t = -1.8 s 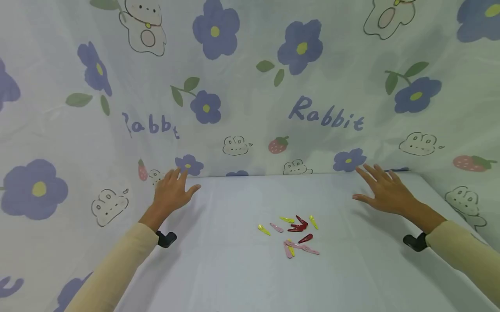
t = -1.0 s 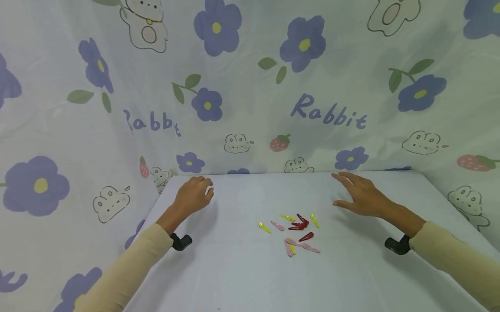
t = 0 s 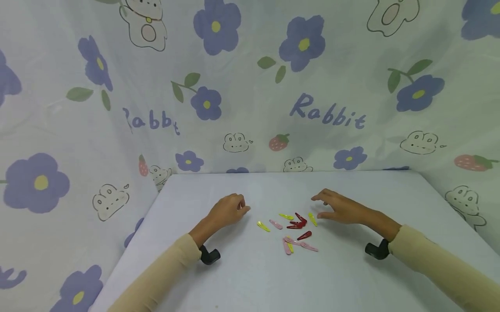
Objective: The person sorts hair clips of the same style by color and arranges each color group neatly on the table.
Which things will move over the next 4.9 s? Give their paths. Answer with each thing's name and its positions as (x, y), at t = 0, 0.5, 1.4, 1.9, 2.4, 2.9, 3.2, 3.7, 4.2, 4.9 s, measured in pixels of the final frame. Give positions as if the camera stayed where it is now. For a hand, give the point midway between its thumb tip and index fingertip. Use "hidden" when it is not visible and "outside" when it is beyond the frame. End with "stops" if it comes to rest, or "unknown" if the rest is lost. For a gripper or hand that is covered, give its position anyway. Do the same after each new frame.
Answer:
yellow hair clip: (263, 227) (265, 228) (264, 225) (260, 224) (248, 213) (242, 209) (239, 206) stops
yellow hair clip: (312, 219) (312, 216) (314, 217) (315, 218) (310, 205) (287, 199) (271, 197) (255, 199) (247, 200) (246, 202)
left hand: (242, 211) (254, 223) (258, 224) (257, 220) (245, 208) (238, 205) stops
right hand: (312, 211) (308, 219) (311, 222) (311, 217) (304, 202) (282, 196) (264, 195) (248, 196) (240, 201) (240, 206)

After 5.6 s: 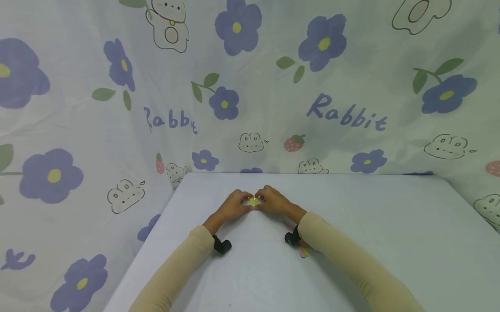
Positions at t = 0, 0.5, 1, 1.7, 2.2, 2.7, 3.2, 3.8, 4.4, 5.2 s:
yellow hair clip: (302, 219) (302, 219) (302, 219) (302, 219) (302, 219) (302, 219) (300, 218) (301, 220) (301, 210) (306, 197)
right hand: (250, 205) (250, 204) (249, 204) (253, 199) (282, 200) (301, 219) (301, 223) (302, 222) (303, 214) (303, 196)

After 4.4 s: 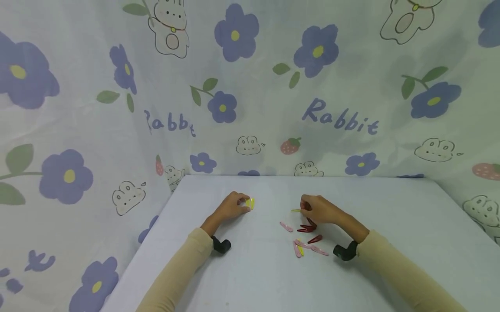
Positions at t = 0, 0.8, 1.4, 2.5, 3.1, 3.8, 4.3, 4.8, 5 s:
yellow hair clip: (297, 211) (301, 197) (294, 187) (283, 194) (270, 198) (257, 200) stops
right hand: (299, 214) (299, 197) (289, 190) (275, 197) (263, 200) (251, 203) (250, 207) stops

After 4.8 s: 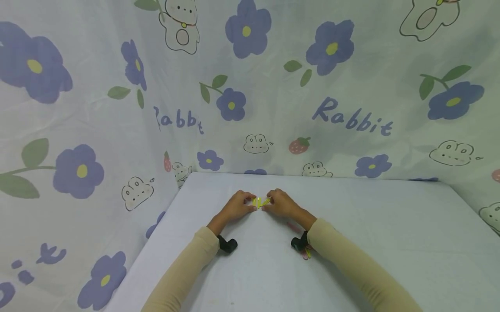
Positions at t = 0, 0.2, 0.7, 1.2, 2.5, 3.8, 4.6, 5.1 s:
right hand: (260, 205) (261, 206) (261, 203) (259, 205) (258, 205) (260, 202) (297, 211) (305, 242)

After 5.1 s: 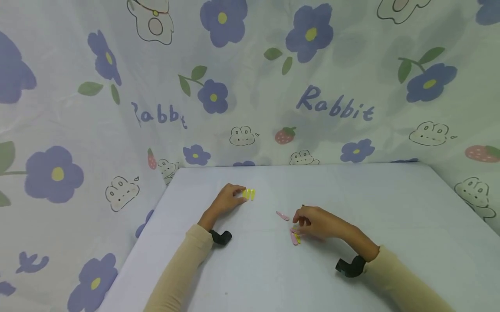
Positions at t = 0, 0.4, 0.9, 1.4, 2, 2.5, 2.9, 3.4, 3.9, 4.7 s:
yellow hair clip: (298, 239) (298, 239) (298, 239) (298, 236) (299, 235) (301, 233) (303, 210) (292, 192) (283, 188) (265, 188)
right hand: (293, 231) (293, 236) (296, 232) (293, 240) (294, 240) (292, 229) (294, 206) (285, 195) (276, 190) (258, 191)

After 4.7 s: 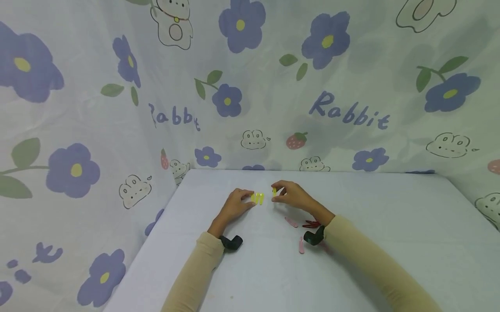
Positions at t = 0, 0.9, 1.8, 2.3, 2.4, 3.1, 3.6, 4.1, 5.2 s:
yellow hair clip: (275, 192) (266, 196) (267, 197) (266, 198) (266, 198) (267, 197) (266, 196) (266, 197) (269, 199)
right hand: (268, 195) (259, 199) (262, 201) (260, 202) (260, 202) (261, 201) (262, 200) (261, 200) (295, 206)

